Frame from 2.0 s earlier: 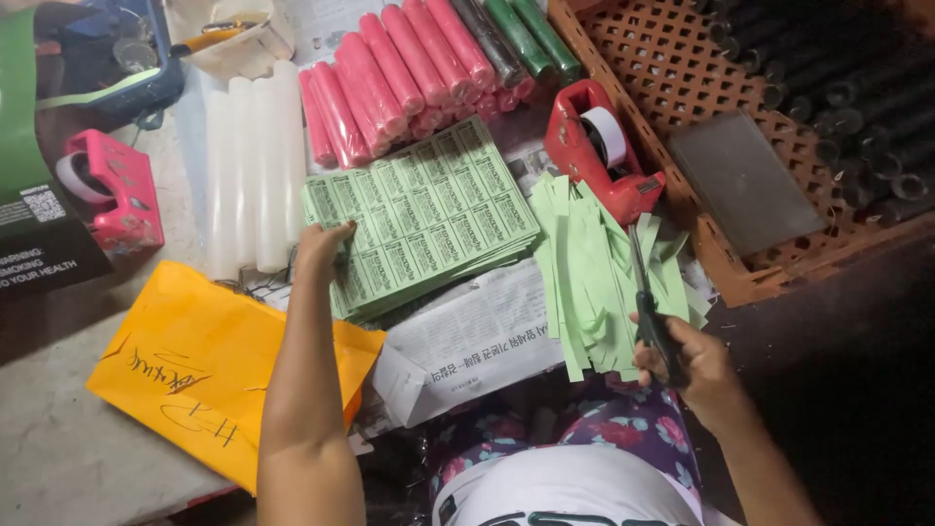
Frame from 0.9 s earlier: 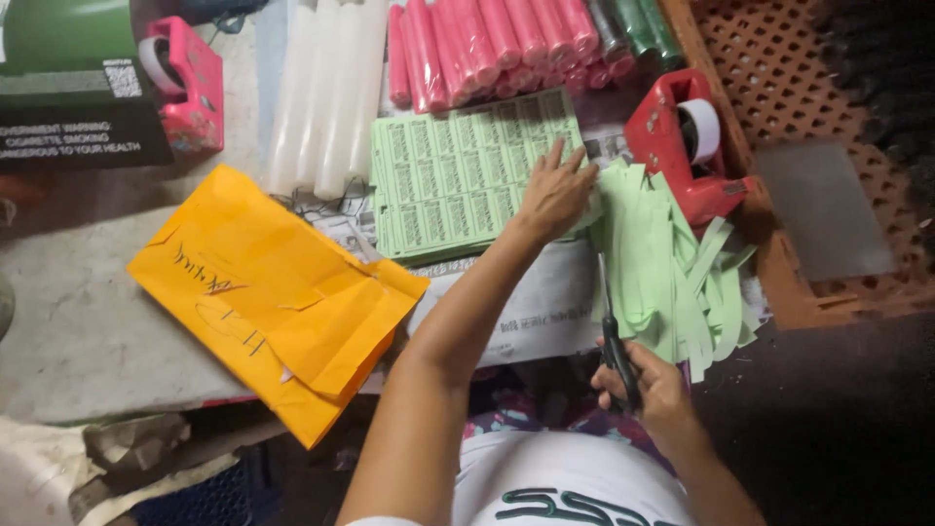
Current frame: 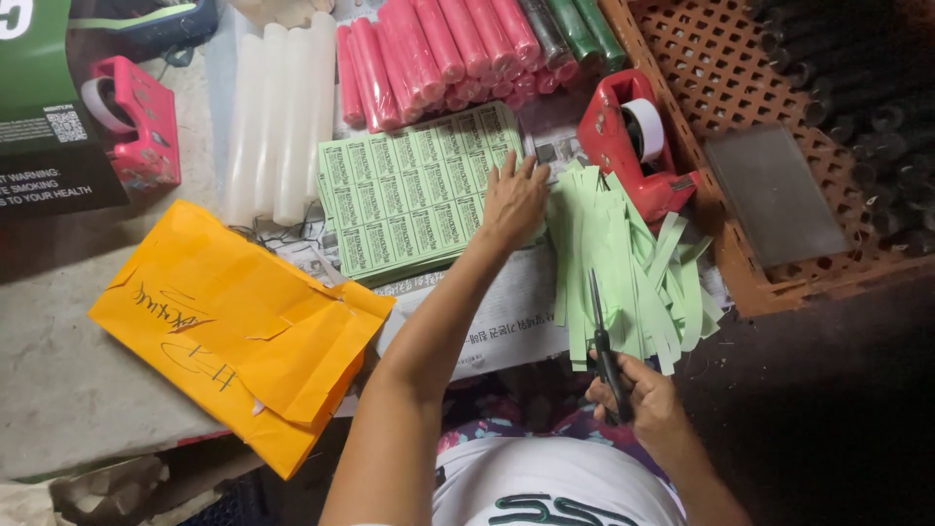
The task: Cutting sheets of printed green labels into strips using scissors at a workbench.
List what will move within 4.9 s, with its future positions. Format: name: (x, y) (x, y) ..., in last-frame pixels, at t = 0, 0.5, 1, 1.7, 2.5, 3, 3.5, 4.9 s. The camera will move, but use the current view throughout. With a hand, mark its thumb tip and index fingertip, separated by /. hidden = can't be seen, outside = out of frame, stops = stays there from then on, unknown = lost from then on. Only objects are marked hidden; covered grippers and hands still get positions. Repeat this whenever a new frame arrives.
black-handled scissors: (603, 346) (645, 338) (632, 332) (596, 335) (586, 334) (586, 334) (580, 336) (546, 346)
yellow envelope: (238, 333) (238, 333) (238, 333) (216, 320) (217, 328) (220, 323) (221, 323) (184, 304)
green label sheet: hidden hidden hidden hidden (326, 318) (326, 317) (323, 314) (250, 336)
left hand: (541, 185)/(545, 171) (625, 248)/(599, 208) (503, 328)/(501, 309) (324, 319)/(326, 316) (328, 333)/(318, 333) (326, 332)/(316, 332) (306, 321)/(307, 328) (195, 336)/(201, 354)
right hand: (593, 388)/(590, 357) (632, 388)/(626, 352) (620, 385)/(616, 343) (591, 391)/(586, 349) (581, 385)/(578, 349) (581, 386)/(577, 352) (577, 385)/(571, 351) (548, 396)/(542, 361)

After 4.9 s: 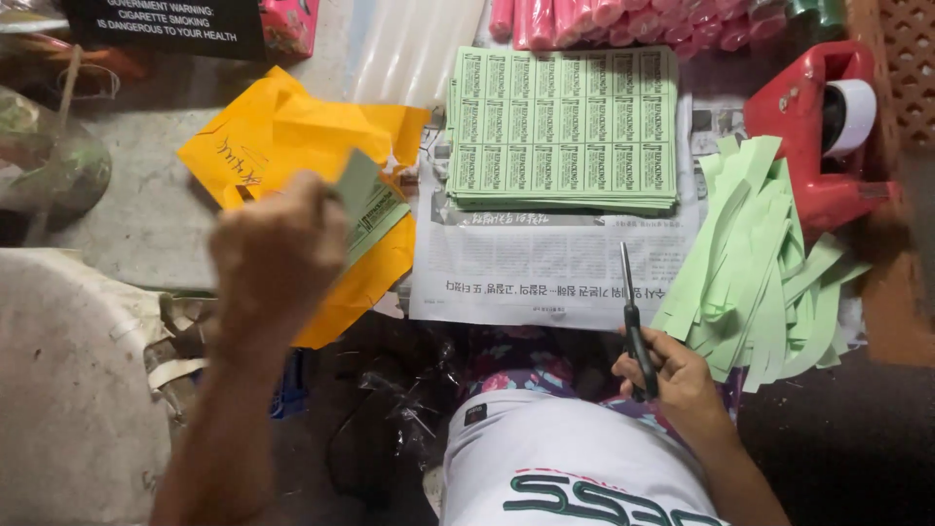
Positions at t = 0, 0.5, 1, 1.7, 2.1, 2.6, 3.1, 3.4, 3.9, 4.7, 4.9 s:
black-handled scissors: (633, 319) (627, 268) (675, 267) (678, 275) (720, 268) (792, 282) (739, 381) (745, 356) (740, 355) (733, 354) (728, 351)
yellow envelope: (299, 168) (296, 197) stops
green label sheet: (368, 212) (513, 276) (540, 285) (547, 300) (545, 287) (577, 248) (573, 183) (578, 188) stops
left hand: (323, 194)/(321, 214) (610, 233)/(595, 237) (444, 297)/(417, 303) (452, 341)/(449, 338) (439, 339)/(433, 325) (454, 270)/(456, 267) (467, 209)/(465, 199) (472, 211)/(473, 201) stops
right hand: (621, 367)/(621, 332) (590, 312)/(628, 275) (640, 311)/(663, 279) (652, 314)/(671, 282) (679, 311)/(701, 284) (747, 314)/(765, 288) (715, 435)/(719, 408) (719, 400)/(715, 390) (718, 399)/(713, 376) (705, 403)/(707, 380) (698, 401)/(700, 379)

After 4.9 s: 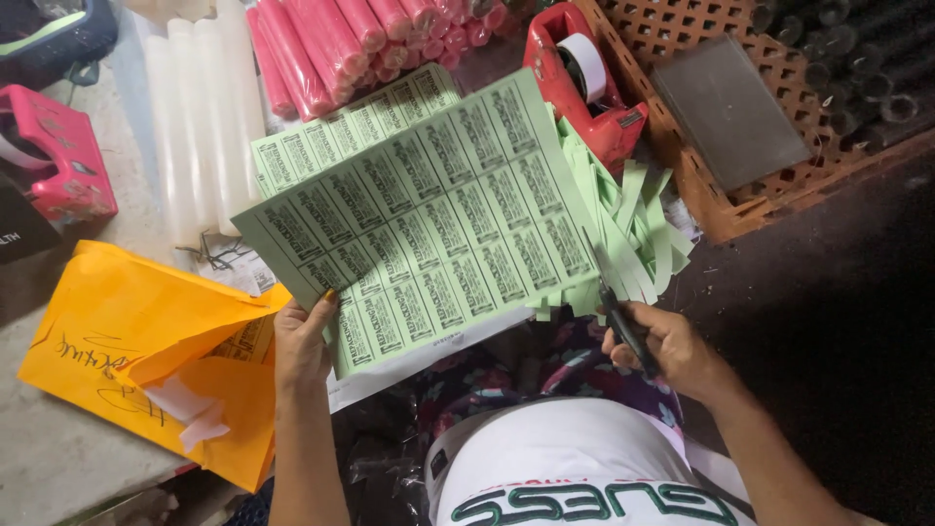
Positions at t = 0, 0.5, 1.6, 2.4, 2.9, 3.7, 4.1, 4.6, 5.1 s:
black-handled scissors: (609, 298) (614, 302) (614, 321) (607, 311) (604, 304) (601, 303) (603, 302) (604, 304) (615, 298)
green label sheet: (422, 225) (432, 237) (431, 249) (407, 230) (416, 238) (418, 247) (420, 250) (418, 251) (441, 255)
left hand: (335, 293)/(331, 278) (342, 304)/(339, 288) (342, 308)/(334, 294) (325, 301)/(320, 294) (328, 308)/(320, 296) (332, 314)/(325, 302) (334, 316)/(324, 300) (331, 316)/(323, 301) (346, 317)/(339, 302)
right hand: (607, 354)/(601, 333) (619, 351)/(604, 332) (627, 367)/(591, 343) (643, 364)/(603, 348) (627, 355)/(599, 338) (603, 348)/(595, 336) (609, 342)/(592, 330) (597, 344)/(592, 328) (598, 327)/(595, 319)

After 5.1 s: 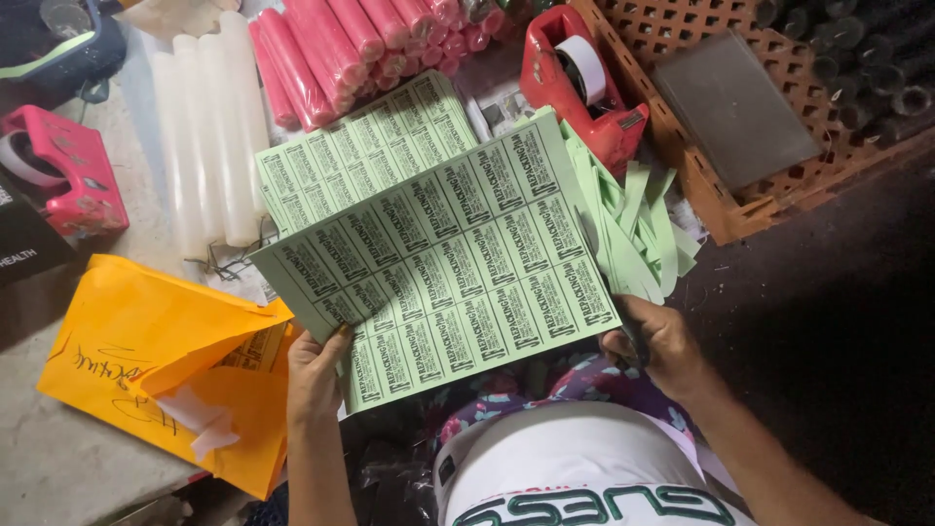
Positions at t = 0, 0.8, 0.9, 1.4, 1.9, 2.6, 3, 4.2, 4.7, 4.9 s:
black-handled scissors: (618, 304) (615, 285) (612, 274) (609, 252) (602, 234) (595, 194) (479, 168) (538, 213) (583, 251) (598, 274)
green label sheet: (443, 263) (455, 276) (458, 281) (455, 272) (459, 279) (455, 271) (453, 295) (413, 285) (397, 290) (383, 276)
left hand: (349, 327)/(342, 312) (358, 330)/(353, 315) (359, 333)/(353, 317) (354, 330)/(354, 313) (356, 331)/(359, 316) (362, 317)/(361, 311) (338, 299)/(341, 284) (387, 359)/(378, 355) (373, 357)/(366, 360) (347, 342)/(342, 351)
right hand: (601, 333)/(598, 325) (610, 314)/(607, 320) (614, 309)/(611, 313) (609, 287)/(612, 300) (598, 266)/(600, 270) (586, 222)/(588, 210) (482, 227)/(461, 161) (521, 247)/(533, 221) (584, 290)/(580, 255) (598, 322)/(592, 286)

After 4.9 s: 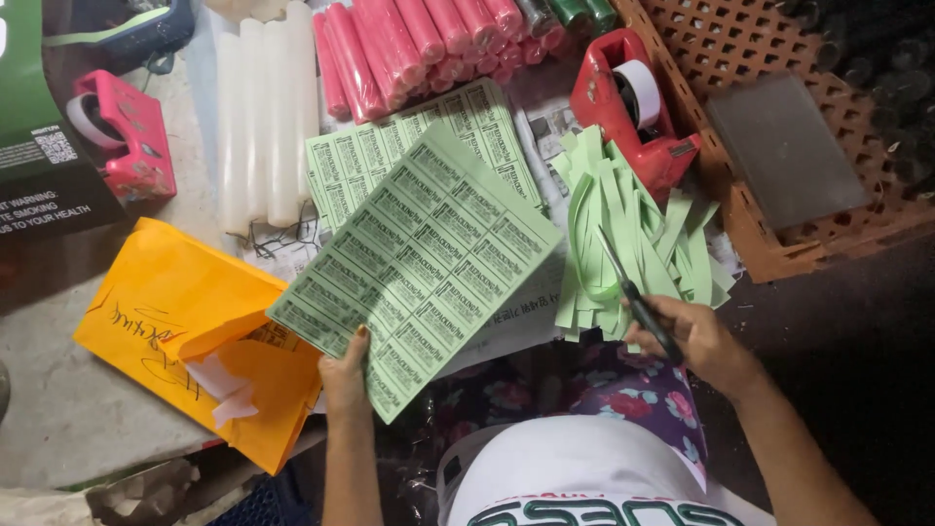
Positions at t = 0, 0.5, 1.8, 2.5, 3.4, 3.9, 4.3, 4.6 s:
black-handled scissors: (631, 294) (626, 310) (628, 312) (641, 300) (641, 276) (647, 248) (634, 230) (630, 221)
green label sheet: (416, 270) (436, 239) (453, 248) (482, 266) (495, 272) (503, 271) (504, 278) (500, 268)
left hand: (375, 330)/(368, 338) (371, 291)/(356, 283) (385, 290)/(373, 275) (402, 298)/(392, 283) (412, 295)/(404, 290) (422, 286)/(415, 285) (423, 287)/(417, 293) (419, 286)/(418, 284)
right hand: (626, 341)/(622, 305) (634, 356)/(620, 346) (625, 361)/(614, 339) (634, 339)/(622, 328) (636, 300)/(626, 295) (633, 270)/(632, 271) (627, 254)/(631, 262) (615, 236)/(623, 241)

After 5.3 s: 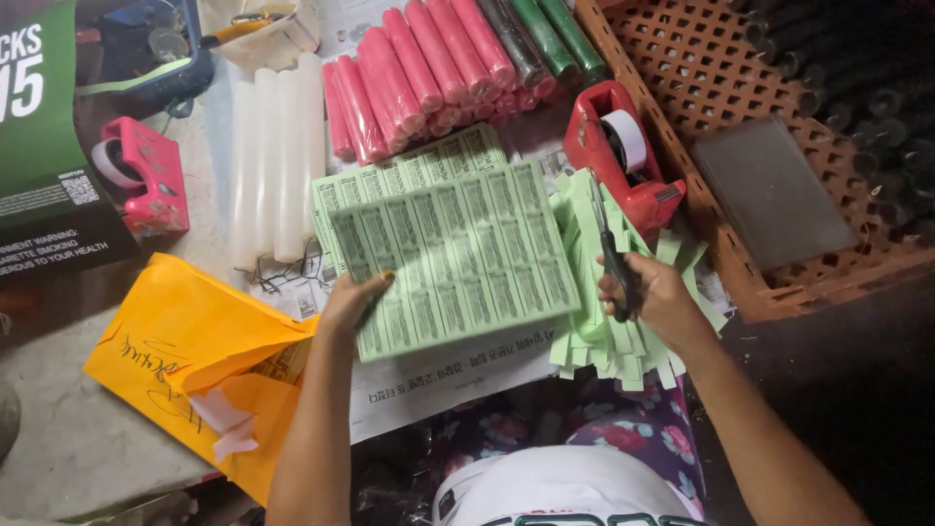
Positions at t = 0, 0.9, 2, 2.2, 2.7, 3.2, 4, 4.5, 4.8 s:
black-handled scissors: (611, 251) (640, 326) (616, 340) (618, 341) (619, 340) (607, 342) (568, 363) (546, 317) (569, 312)
yellow envelope: (207, 365) (207, 365) (211, 359) (211, 360) (210, 357) (219, 360) (168, 355) (191, 358) (191, 358)
green label sheet: (454, 260) (424, 214) stops
green label sheet: hidden hidden (316, 335) (317, 336) (312, 337) (306, 348) (297, 395) (441, 357) (453, 359)
left hand: (397, 282)/(390, 285) (393, 298)/(391, 288) (316, 342)/(299, 350) (318, 343)/(300, 346) (298, 362)/(294, 324) (269, 343)/(262, 351) (255, 349)/(258, 357) (512, 278)/(500, 237) (531, 282)/(498, 243)
right hand: (594, 280)/(604, 275) (629, 371)/(629, 337) (616, 394)/(611, 351) (617, 395)/(614, 351) (617, 394)/(614, 351) (606, 398)/(601, 352) (574, 414)/(569, 371) (525, 366)/(551, 315) (558, 347)/(568, 312)

